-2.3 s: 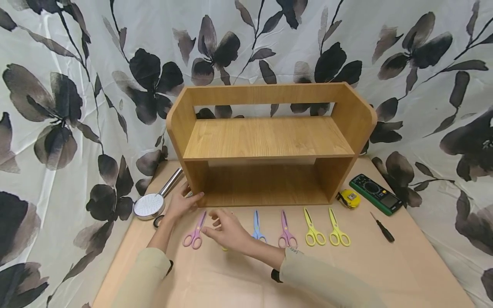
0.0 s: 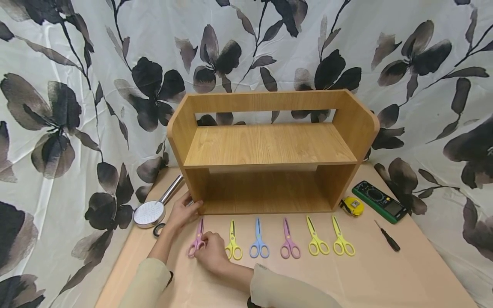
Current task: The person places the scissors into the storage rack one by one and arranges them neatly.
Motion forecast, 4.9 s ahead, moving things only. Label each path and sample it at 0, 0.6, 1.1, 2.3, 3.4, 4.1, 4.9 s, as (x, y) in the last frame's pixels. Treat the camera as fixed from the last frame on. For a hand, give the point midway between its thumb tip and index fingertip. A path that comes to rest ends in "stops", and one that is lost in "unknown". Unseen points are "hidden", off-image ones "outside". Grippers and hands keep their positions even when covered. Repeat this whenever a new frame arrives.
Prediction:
pink scissors: (199, 241) (202, 249) (203, 209) (198, 151) stops
right hand: (196, 249) (201, 256) (205, 219) (195, 156) (200, 161) (206, 167) (235, 227)

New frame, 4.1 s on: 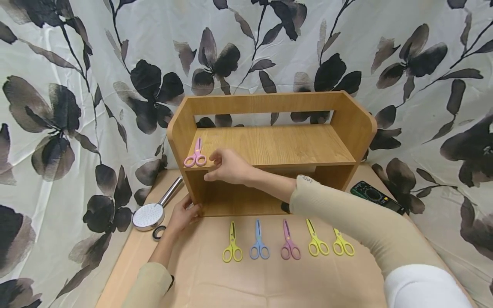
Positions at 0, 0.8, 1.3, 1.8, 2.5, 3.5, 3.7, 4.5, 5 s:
yellow scissors: (233, 245) (233, 245) (233, 245) (234, 244) (233, 245) (231, 245) (230, 244) (229, 222) (224, 175)
right hand: (206, 170) (236, 229) (234, 251) (234, 253) (234, 253) (232, 254) (231, 253) (229, 232) (225, 185)

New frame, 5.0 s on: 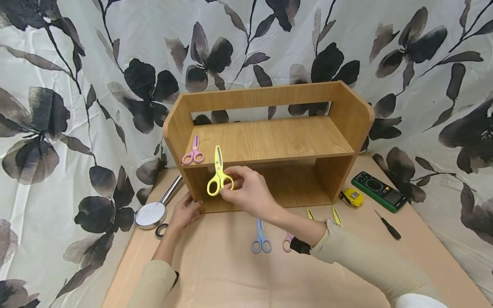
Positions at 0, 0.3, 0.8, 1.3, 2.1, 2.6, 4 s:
yellow scissors: (220, 174) (222, 149) stops
right hand: (222, 184) (221, 157) (220, 152) (224, 152) (223, 154) (226, 155) (257, 227)

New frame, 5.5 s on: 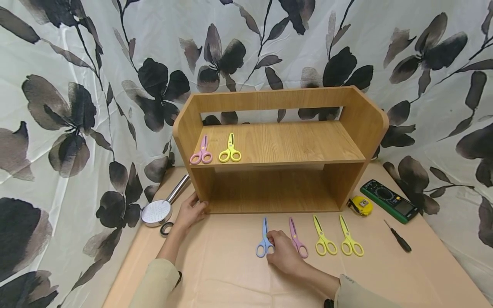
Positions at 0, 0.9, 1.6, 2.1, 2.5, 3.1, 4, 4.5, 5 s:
blue scissors: (265, 240) (265, 241) (264, 239) (260, 231) (259, 209) (258, 158) (258, 148) stops
right hand: (267, 249) (268, 249) (265, 246) (263, 242) (260, 220) (259, 166) (258, 152) stops

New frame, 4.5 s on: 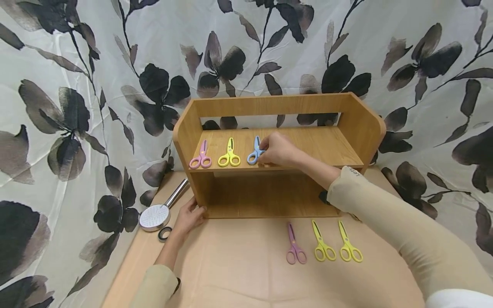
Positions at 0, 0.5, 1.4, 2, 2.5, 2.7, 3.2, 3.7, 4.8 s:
right hand: (259, 157) (259, 159) (259, 159) (263, 162) (285, 208) (290, 229) (294, 252) (295, 256) (295, 256)

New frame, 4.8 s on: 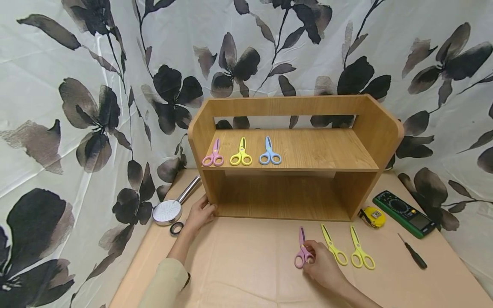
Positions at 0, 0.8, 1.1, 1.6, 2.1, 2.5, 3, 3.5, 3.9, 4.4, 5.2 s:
pink scissors: (303, 251) (304, 251) (303, 248) (300, 230) (300, 175) (298, 151) stops
right hand: (305, 258) (305, 260) (304, 257) (301, 241) (303, 186) (300, 158) (299, 154) (297, 156) (299, 155) (299, 155) (303, 157)

